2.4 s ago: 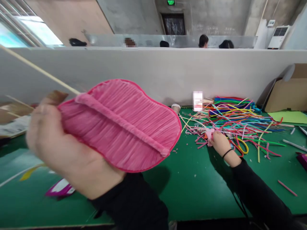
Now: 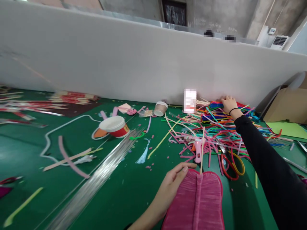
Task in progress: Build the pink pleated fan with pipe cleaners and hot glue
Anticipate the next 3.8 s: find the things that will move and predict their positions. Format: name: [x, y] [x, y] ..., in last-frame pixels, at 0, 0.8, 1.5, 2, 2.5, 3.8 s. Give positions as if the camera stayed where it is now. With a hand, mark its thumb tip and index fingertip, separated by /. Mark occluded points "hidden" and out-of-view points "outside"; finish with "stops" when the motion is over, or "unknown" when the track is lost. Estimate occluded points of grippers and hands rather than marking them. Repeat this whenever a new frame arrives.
pink pleated fan on a stick: [197, 204] [200, 210] stops
bundle of multicolored pipe cleaners: [225, 107] [229, 109] [218, 109] [181, 109] [207, 132] [211, 133]
left hand: [191, 166]/[196, 169] [194, 172]/[198, 168] [225, 185]/[202, 128] [209, 123]/[209, 114] [213, 126]/[217, 111] [227, 132]/[233, 120]
right hand: [220, 108]/[221, 101] [225, 110]/[222, 103] unknown

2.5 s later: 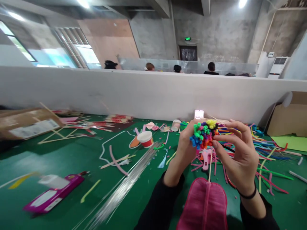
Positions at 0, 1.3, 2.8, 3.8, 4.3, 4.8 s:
bundle of multicolored pipe cleaners: [202, 133] [205, 135] [193, 128] [176, 124] [189, 87] [225, 123]
bunch of magenta pipe cleaners: hidden hidden [230, 137] [261, 130] [268, 131] [274, 132]
left hand: [208, 132]/[211, 124] [216, 135]/[219, 128] [196, 126]/[202, 120] [183, 124]/[191, 117] [188, 82]/[183, 79] [226, 107]/[230, 110]
right hand: [214, 142]/[213, 140] [218, 143]/[218, 142] [251, 164]/[255, 129] outside unknown

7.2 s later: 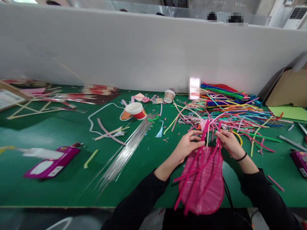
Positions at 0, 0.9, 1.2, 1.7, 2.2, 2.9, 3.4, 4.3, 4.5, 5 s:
pink pleated fan on a stick: [202, 180] [202, 180] [202, 180] [202, 180] [202, 180] [202, 180] [202, 180] [202, 180] [202, 180] [198, 184]
pink hot glue gun: [202, 125] [202, 125] [202, 125] [202, 125] [203, 122] [211, 117] [210, 118] [228, 76] [234, 75] [269, 81]
bunch of magenta pipe cleaners: [200, 160] [201, 159] [205, 159] [174, 144] [167, 139] [163, 144] stops
left hand: [207, 142]/[202, 134] [211, 145]/[209, 133] [222, 162]/[210, 130] [180, 125]/[168, 112] [171, 138]/[170, 126] [191, 116]/[190, 121] [194, 114]/[194, 119] [192, 118]/[190, 117] [208, 131]/[208, 129] [211, 146]/[208, 147]
right hand: [215, 133]/[216, 137] [216, 131]/[212, 131] [220, 130]/[218, 128] [221, 130]/[221, 128] [197, 132]/[201, 125] [211, 125]/[219, 125] [209, 127]/[216, 127] [224, 96]/[237, 96] [230, 93]/[244, 93] [252, 95]/[259, 96]

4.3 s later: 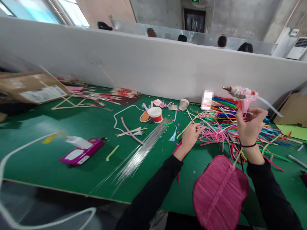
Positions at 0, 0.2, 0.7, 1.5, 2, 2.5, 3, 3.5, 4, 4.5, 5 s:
pink pleated fan on a stick: [220, 193] [220, 193] [216, 187] [213, 134] [224, 134] [226, 133] [213, 118] [212, 117] [221, 127] [219, 130] [220, 130]
pink hot glue gun: [245, 96] [249, 95] [279, 103] [238, 132] [254, 128] [259, 132] [254, 136] [243, 140] [266, 140] [262, 143] [261, 143]
left hand: [204, 127]/[202, 126] [220, 141]/[219, 139] [222, 156]/[219, 156] [193, 125]/[192, 122] [204, 134]/[207, 134] [215, 146]/[210, 158] [208, 136]/[202, 146] [204, 134]/[199, 144] [198, 140]/[196, 146] stops
right hand: [238, 111]/[250, 112] [244, 109]/[256, 110] [263, 112]/[269, 114] [230, 134]/[230, 138] [234, 138]/[237, 135] [241, 137]/[246, 132] [239, 137]/[242, 147] [230, 142]/[232, 149] [250, 138]/[250, 141] [244, 141]/[245, 137] [245, 140]/[247, 136]

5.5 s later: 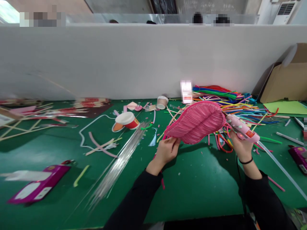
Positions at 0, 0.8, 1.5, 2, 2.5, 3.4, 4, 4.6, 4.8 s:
pink pleated fan on a stick: [197, 123] [194, 120] [193, 118] [192, 117] stops
left hand: [178, 140]/[179, 145] [176, 138]/[177, 144] [175, 137]/[175, 144] stops
right hand: [229, 128]/[228, 121] [230, 129]/[229, 121] [230, 130]/[230, 124] [230, 130]/[230, 122] [228, 129]/[230, 125] [229, 130]/[228, 128] [229, 130]/[228, 123] [230, 131]/[228, 130] [230, 130]/[228, 130]

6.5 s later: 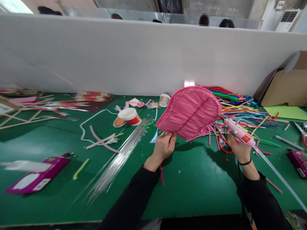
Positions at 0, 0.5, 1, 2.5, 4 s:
pink hot glue gun: [239, 133] [237, 133] [235, 133] [222, 138] [226, 136]
right hand: [229, 131]/[226, 131] [228, 131]/[224, 130] [227, 132]/[223, 128] [218, 138]/[225, 144] [220, 135]/[225, 142]

